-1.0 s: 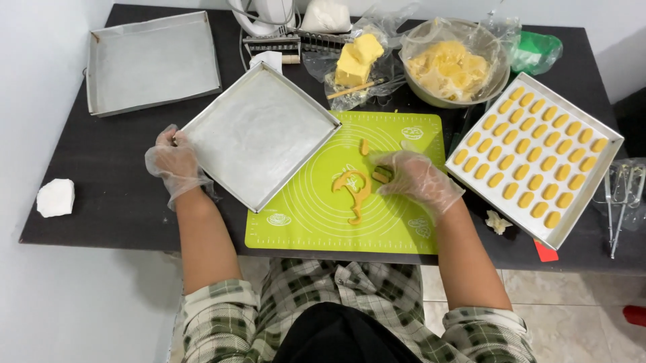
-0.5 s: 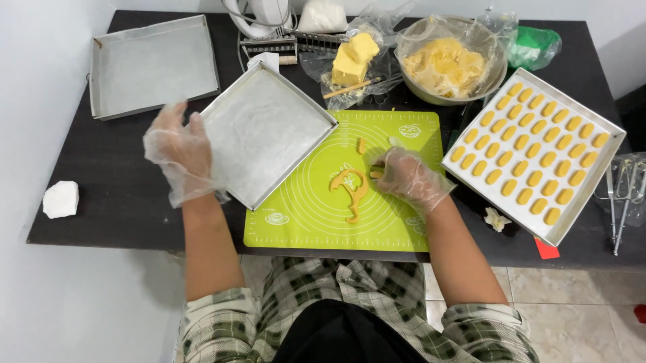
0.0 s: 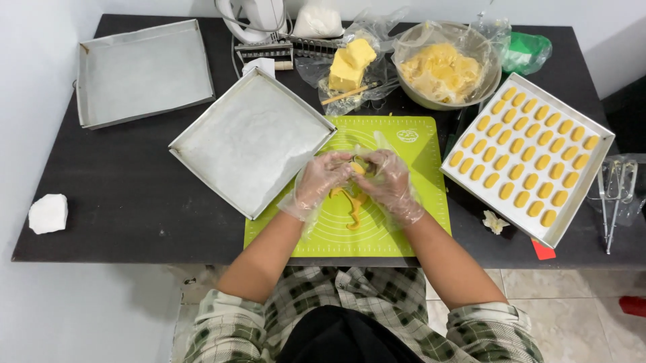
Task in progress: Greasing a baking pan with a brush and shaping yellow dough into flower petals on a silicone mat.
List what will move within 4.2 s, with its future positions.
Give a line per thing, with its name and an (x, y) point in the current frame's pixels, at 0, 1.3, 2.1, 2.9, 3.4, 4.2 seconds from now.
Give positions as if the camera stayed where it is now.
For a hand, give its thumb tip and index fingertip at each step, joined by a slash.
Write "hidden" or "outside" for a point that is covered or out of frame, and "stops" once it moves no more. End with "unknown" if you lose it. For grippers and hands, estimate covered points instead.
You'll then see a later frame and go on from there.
small metal cookie cutter: (360, 166) (354, 174) (356, 173) (366, 166) (382, 164) (381, 167)
oval yellow dough piece: (357, 168) (348, 175) (350, 174) (343, 166) (344, 164) hidden
left hand: (355, 169)/(352, 155) (349, 166)/(347, 162) (349, 161)/(350, 160) (354, 174)/(350, 156) (348, 167)/(346, 155) (313, 125)/(310, 124)
right hand: (350, 176)/(361, 160) (351, 184)/(353, 163) (348, 186)/(349, 161) (357, 185)/(361, 158) (369, 178)/(380, 144) (380, 156)/(382, 151)

